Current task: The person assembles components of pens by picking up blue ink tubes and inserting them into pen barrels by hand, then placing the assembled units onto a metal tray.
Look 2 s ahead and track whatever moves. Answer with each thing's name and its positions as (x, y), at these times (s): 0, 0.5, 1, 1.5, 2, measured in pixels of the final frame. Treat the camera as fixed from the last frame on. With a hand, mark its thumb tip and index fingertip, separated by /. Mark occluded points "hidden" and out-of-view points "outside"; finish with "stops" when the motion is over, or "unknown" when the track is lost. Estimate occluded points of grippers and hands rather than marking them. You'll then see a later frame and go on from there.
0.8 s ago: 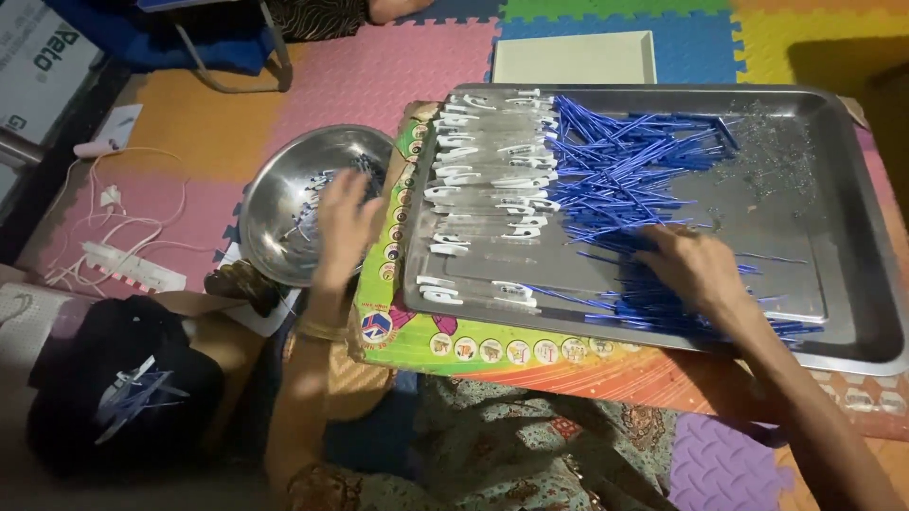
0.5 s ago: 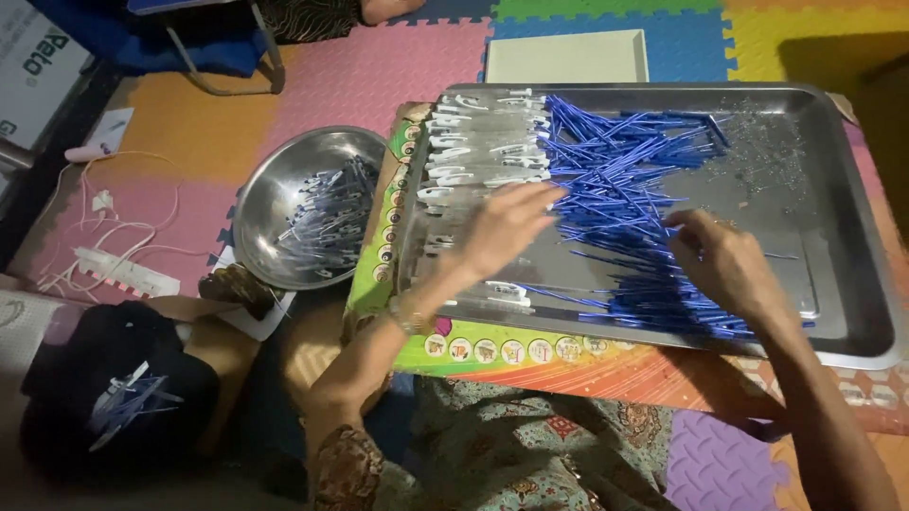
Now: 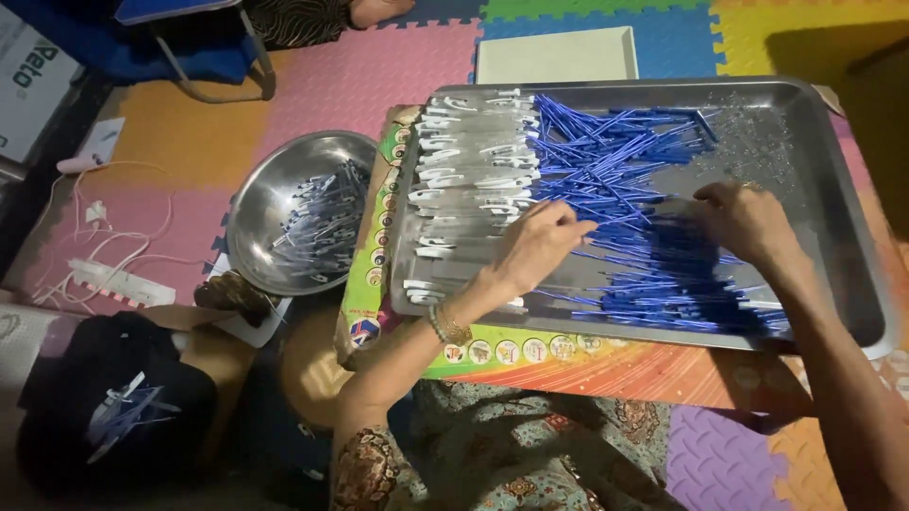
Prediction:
blue ink tube: hidden (566, 197) (553, 188) (561, 193) (588, 206)
left hand: (586, 239)/(595, 229) (581, 225)/(587, 215) (582, 217)/(590, 199) (590, 215)/(598, 199) (602, 240)/(607, 224)
right hand: (684, 201)/(697, 199) (717, 212)/(716, 237) (622, 261)/(625, 251) (610, 256)/(610, 249) (591, 253)/(595, 240)

